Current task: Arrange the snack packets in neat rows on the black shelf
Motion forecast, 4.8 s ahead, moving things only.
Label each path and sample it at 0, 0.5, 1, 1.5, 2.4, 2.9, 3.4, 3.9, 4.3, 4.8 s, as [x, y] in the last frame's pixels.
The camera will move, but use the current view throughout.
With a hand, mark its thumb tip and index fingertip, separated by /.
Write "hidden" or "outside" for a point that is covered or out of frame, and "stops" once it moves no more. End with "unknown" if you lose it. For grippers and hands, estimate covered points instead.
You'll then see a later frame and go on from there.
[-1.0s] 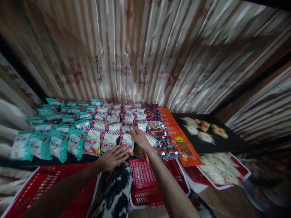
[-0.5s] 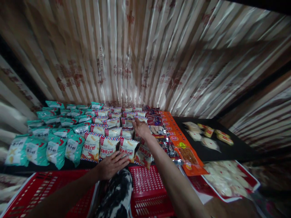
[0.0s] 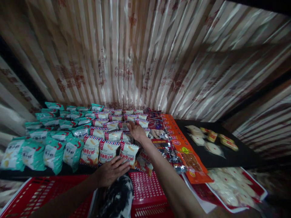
white shrimp snack packet with striped edges: [144, 162] [144, 162] [144, 162] [144, 162] [144, 162] [144, 162] [146, 159] [145, 155] [144, 154] [142, 149]
white shrimp snack packet with striped edges: [142, 117] [140, 112] [139, 113] [137, 112] [137, 113] [138, 115] stops
left hand: [120, 175]/[129, 169] [120, 174]/[129, 168] [120, 174]/[129, 168] [123, 174]/[130, 168] [122, 174]/[129, 168] [121, 176]/[128, 168] [120, 176]/[129, 171] [120, 176]/[130, 169] [127, 177]/[133, 166] [131, 172]/[132, 162]
right hand: [128, 124]/[130, 125] [136, 116]/[133, 114] [130, 115]/[131, 116] [130, 110]/[131, 112] [133, 108]/[132, 111] [155, 136]/[151, 132] [159, 169]/[158, 156] [149, 171]/[148, 158] [151, 171]/[146, 162] [151, 167]/[147, 160]

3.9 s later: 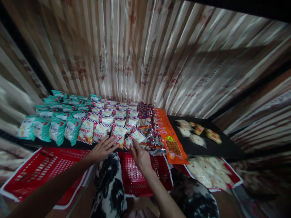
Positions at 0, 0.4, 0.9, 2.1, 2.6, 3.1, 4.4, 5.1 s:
white shrimp snack packet with striped edges: [134, 139] [134, 138] [132, 134] [130, 135] stops
left hand: [110, 151]/[118, 145] [115, 150]/[120, 143] [118, 146]/[120, 140] [122, 145]/[119, 136] [126, 146]/[126, 139] [126, 146]/[126, 139] stops
right hand: [134, 148]/[134, 139] [135, 148]/[133, 142] [135, 144]/[133, 140] [135, 141]/[133, 132] [136, 140]/[134, 130] [134, 122]/[130, 119] [137, 113]/[136, 111] [137, 110]/[136, 109]

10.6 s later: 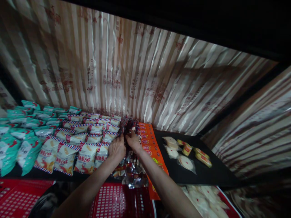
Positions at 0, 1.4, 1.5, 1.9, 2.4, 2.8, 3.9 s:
stack of red and silver foil packets: [133, 154] [133, 153] [134, 154] [133, 150] [140, 151] [145, 153] [157, 161]
bunch of dark red foil packets: [121, 147] [121, 147] [121, 147] [121, 147] [121, 147] [121, 147] [135, 153]
left hand: [122, 145]/[122, 135] [125, 144]/[123, 138] [125, 143]/[123, 137] [126, 140]/[125, 135] [136, 144]/[132, 137] [138, 148]/[133, 141] [137, 154]/[133, 148]

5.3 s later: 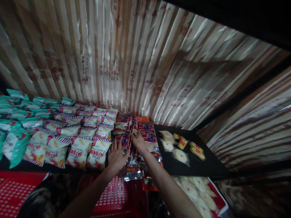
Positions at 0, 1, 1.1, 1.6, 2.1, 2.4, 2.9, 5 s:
left hand: [127, 150]/[120, 140] [124, 148]/[118, 140] [124, 148]/[117, 140] [125, 149]/[117, 140] [125, 149]/[118, 139] [126, 150]/[118, 139] [125, 150]/[118, 140] [134, 151]/[128, 141]
right hand: [132, 133]/[137, 129] [129, 137]/[135, 133] [128, 137]/[134, 133] [128, 136]/[133, 132] [130, 135]/[131, 132] [129, 129]/[131, 124] [123, 123]/[129, 120] [133, 124]/[137, 118]

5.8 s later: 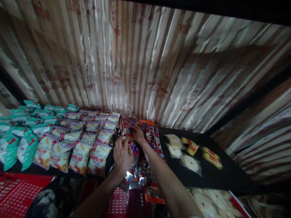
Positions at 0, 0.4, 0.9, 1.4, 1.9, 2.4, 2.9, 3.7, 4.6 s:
left hand: [128, 147]/[127, 138] [132, 142]/[128, 132] [132, 143]/[127, 133] [133, 142]/[125, 134] [128, 143]/[123, 133] [127, 143]/[122, 133] [127, 142]/[124, 130] [127, 141]/[125, 133] [125, 141]/[124, 133]
right hand: [135, 132]/[131, 128] [135, 133]/[131, 128] [136, 161]/[139, 151] [133, 163]/[138, 150] [128, 164]/[133, 151] [133, 149]/[136, 146] [135, 129]/[137, 128] [133, 124]/[131, 125] [137, 136]/[136, 135]

